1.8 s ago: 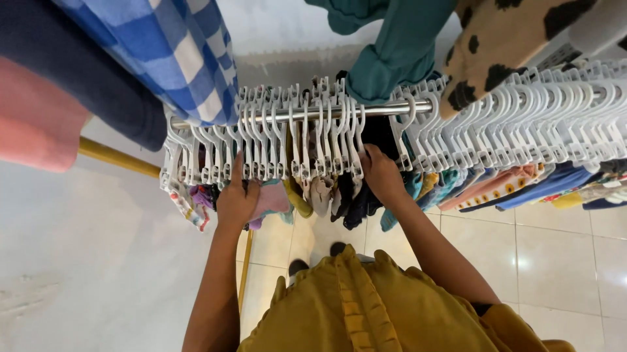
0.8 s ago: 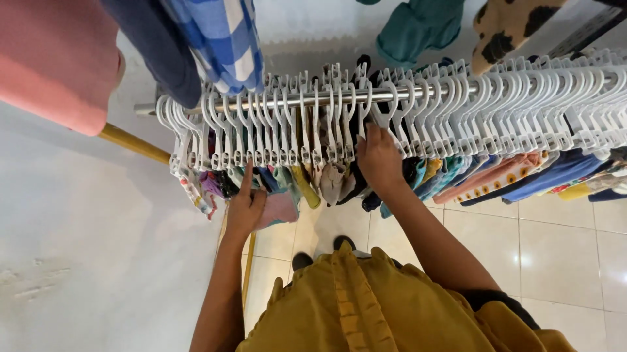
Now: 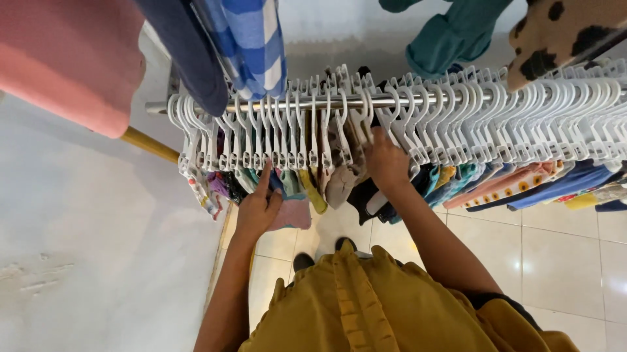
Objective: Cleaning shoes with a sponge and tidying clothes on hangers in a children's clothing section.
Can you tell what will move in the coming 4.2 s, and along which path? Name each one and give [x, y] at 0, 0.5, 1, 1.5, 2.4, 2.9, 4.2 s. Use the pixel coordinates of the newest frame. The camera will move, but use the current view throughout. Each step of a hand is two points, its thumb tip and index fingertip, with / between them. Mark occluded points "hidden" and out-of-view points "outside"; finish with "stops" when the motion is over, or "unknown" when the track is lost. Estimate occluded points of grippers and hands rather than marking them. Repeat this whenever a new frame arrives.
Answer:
pink and teal sponge: [291, 214] [287, 216] [277, 238] [273, 252] [262, 263] [250, 264] [235, 311]
left hand: [278, 194]/[265, 161] [275, 196]/[263, 164] [259, 218]/[250, 194] [255, 236]/[244, 213] [241, 250]/[227, 229] [230, 250]/[219, 229] [211, 301]/[200, 279]
right hand: [366, 146]/[375, 133] [335, 120]/[339, 83] [359, 120]/[364, 86] [332, 124]/[326, 88] [215, 135]/[211, 88] [219, 137]/[218, 95] [179, 140]/[156, 105]

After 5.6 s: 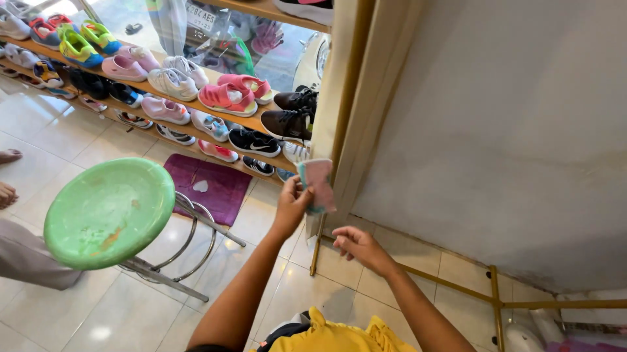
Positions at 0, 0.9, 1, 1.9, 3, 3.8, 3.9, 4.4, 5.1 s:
pink and teal sponge: [317, 186] [304, 109] [302, 109] hidden hidden hidden hidden hidden hidden
left hand: [311, 188]/[307, 177] [302, 118]/[290, 104] [299, 120]/[283, 107] outside unknown
right hand: [342, 240]/[335, 236] [393, 295]/[392, 294] [391, 293]/[389, 292] outside unknown

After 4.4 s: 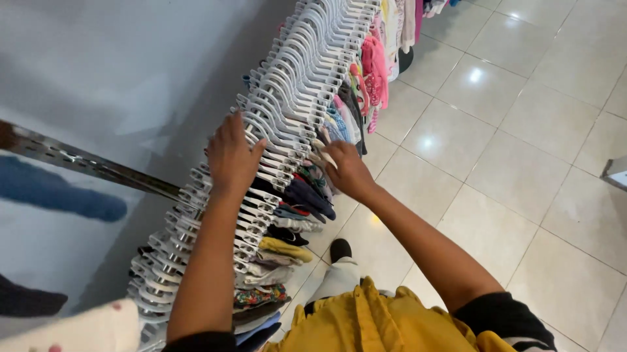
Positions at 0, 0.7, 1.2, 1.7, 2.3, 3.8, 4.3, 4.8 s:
magenta shorts on a white hanger: hidden [408, 5] [408, 5] [408, 5] [408, 5] [408, 5] [408, 5] outside
left hand: [262, 142]/[231, 114] [299, 93]/[277, 60] [311, 54]/[292, 29] [344, 3]/outside outside outside outside outside
right hand: [326, 165]/[323, 149] [346, 79]/[351, 56] [386, 47]/[387, 28] [386, 54]/[378, 28] outside outside outside outside

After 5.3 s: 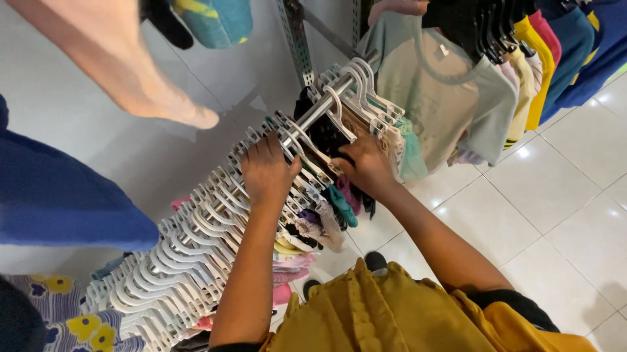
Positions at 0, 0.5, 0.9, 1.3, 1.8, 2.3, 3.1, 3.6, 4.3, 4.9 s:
mint tulle skirt on a white hanger: [410, 149] [410, 149] [410, 149] [410, 149] [410, 149] [354, 129] [364, 154] stops
yellow shirt on a black hanger: [537, 68] [537, 68] [537, 68] [537, 68] [537, 68] [537, 68] [537, 68] [537, 68] [596, 41] [594, 39]
left hand: [296, 156]/[269, 133] [295, 156]/[270, 133] [294, 156]/[268, 134] [296, 156]/[270, 133] [296, 155]/[270, 134] [299, 156]/[276, 132] [403, 90]/[394, 58] outside outside outside
right hand: [331, 166]/[334, 152] [342, 171]/[338, 139] [368, 129]/[367, 116] [349, 148]/[352, 129] [361, 156]/[357, 137] [364, 151]/[360, 134] [527, 115]/[515, 110] outside outside outside

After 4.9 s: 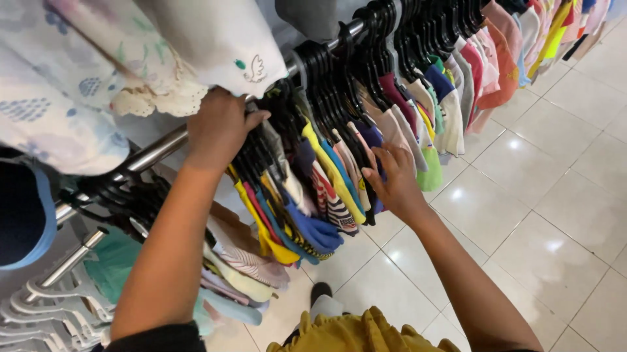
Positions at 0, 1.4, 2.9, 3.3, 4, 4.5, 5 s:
left hand: [268, 119]/[241, 107] [381, 25]/[380, 13] outside outside outside outside outside
right hand: [366, 170]/[375, 148] [443, 101]/[444, 83] [485, 52]/[480, 34] [528, 2]/outside [533, 6]/[536, 1] outside [516, 19]/[516, 12]

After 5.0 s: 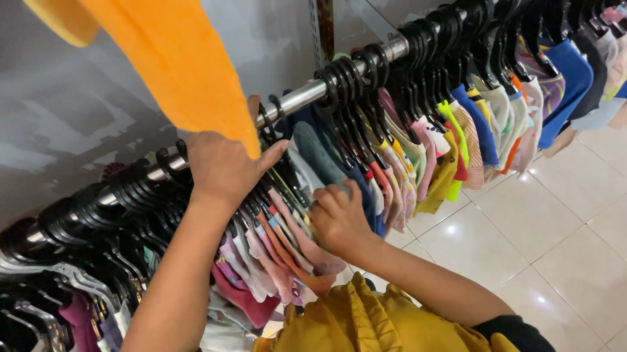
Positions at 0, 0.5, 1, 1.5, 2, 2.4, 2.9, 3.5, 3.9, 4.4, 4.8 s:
pink and white shirt on a black hanger: [429, 145] [429, 145] [429, 145] [429, 145] [429, 145] [428, 125] [425, 120] [419, 122] [413, 115] [411, 122] [405, 121]
left hand: [285, 145]/[252, 99] [280, 146]/[249, 120] [279, 145]/[246, 103] [283, 143]/[252, 101] [392, 84]/[387, 32] [386, 79]/[365, 42] [386, 79]/[363, 48] [376, 72]/[362, 57] [371, 78]/[359, 63] [376, 77]/[359, 47] [376, 79]/[358, 47]
right hand: [314, 218]/[314, 210] [355, 184]/[362, 172] [365, 183]/[375, 164] [345, 210]/[340, 190] [375, 185]/[369, 163] [418, 149]/[429, 125] [431, 127]/[440, 125] [386, 154]/[395, 145] [399, 137]/[407, 135] [386, 143]/[400, 137] [418, 137]/[434, 115]

